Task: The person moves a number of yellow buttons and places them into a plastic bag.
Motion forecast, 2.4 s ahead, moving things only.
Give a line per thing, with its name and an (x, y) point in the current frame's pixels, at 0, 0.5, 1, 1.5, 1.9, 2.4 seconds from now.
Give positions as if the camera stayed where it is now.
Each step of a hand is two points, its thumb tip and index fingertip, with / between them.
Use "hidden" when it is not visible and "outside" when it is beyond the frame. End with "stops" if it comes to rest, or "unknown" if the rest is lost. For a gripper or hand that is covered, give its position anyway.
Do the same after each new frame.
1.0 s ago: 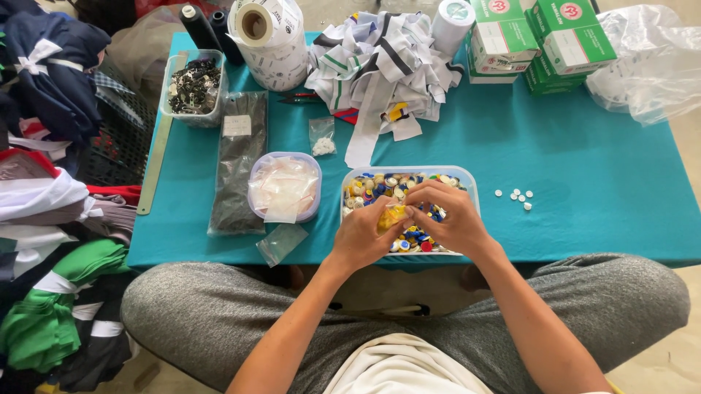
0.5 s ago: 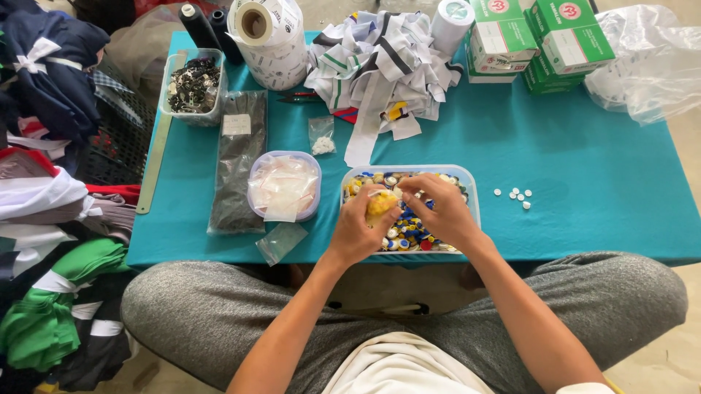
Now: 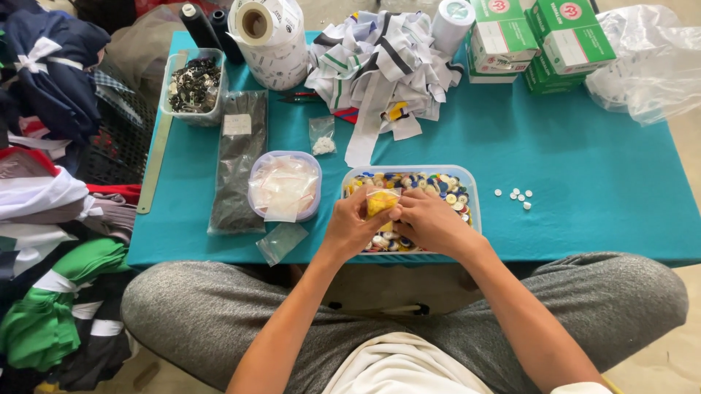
small plastic bag of yellow buttons: (381, 202) (381, 203) (375, 200) (365, 193) (363, 193) (382, 210)
left hand: (398, 211)/(385, 201) (401, 210)/(389, 204) (399, 203)/(388, 198) (379, 191)/(375, 196) (379, 190)/(376, 196) (409, 216)/(393, 203)
right hand: (393, 227)/(398, 220) (419, 205)/(406, 193) (426, 198)/(419, 183) (390, 222)/(381, 212) (394, 225)/(387, 223) (417, 203)/(408, 198)

